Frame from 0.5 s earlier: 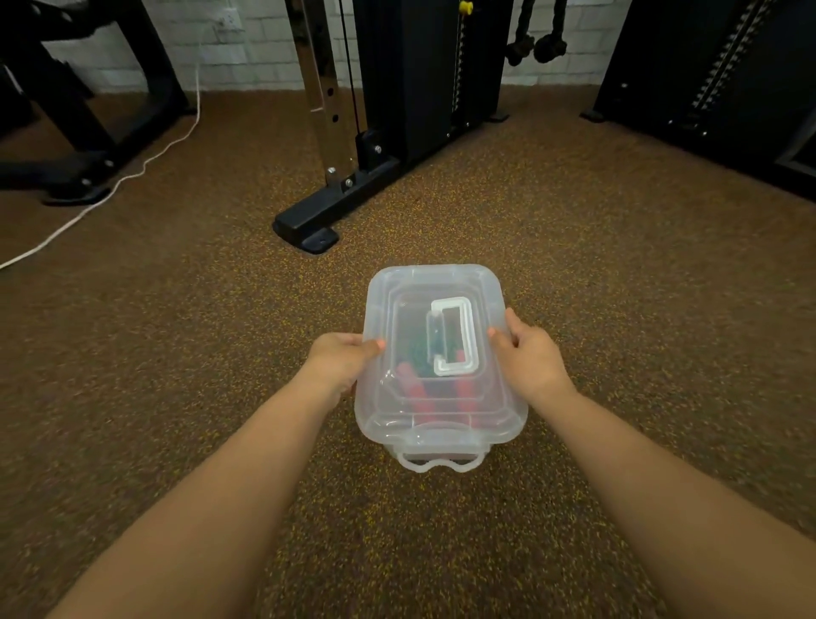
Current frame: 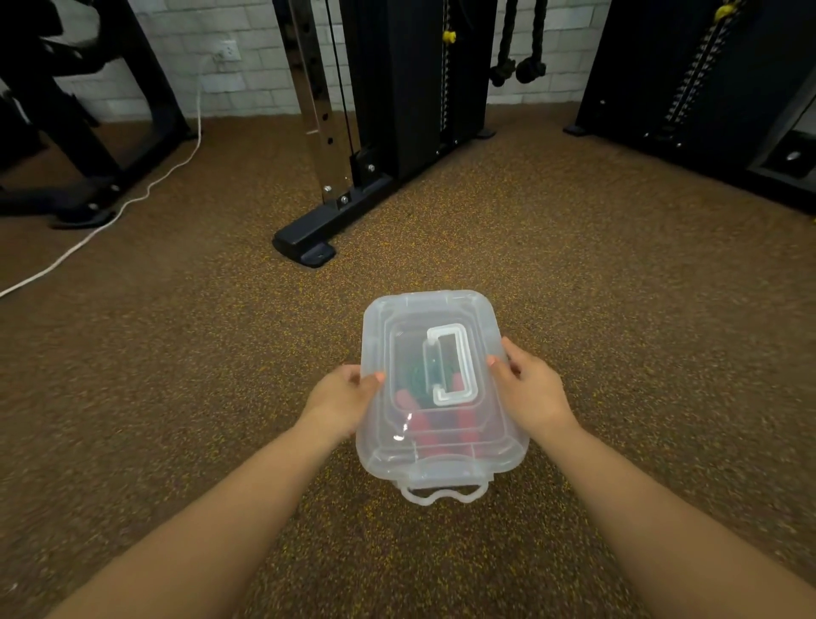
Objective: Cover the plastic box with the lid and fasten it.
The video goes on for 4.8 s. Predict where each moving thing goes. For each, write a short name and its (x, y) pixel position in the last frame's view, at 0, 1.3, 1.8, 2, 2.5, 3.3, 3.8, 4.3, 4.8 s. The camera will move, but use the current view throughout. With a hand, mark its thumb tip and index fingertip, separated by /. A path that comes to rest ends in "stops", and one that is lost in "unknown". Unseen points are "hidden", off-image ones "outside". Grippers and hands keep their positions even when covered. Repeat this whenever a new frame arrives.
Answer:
left hand: (380, 368)/(373, 372) (385, 372)/(387, 367) (408, 376)/(393, 335) (468, 439)/(443, 364) (452, 524)/(462, 382) (446, 395)/(423, 340) (446, 303)/(418, 279) (452, 302)/(421, 293) (440, 296)/(429, 287)
right hand: (491, 356)/(486, 346) (511, 376)/(512, 391) (504, 379)/(505, 362) (509, 405)/(509, 411) (502, 413)/(529, 414) (477, 362)/(477, 373) (481, 314)/(483, 311) (485, 312)/(482, 305) (483, 314)/(488, 304)

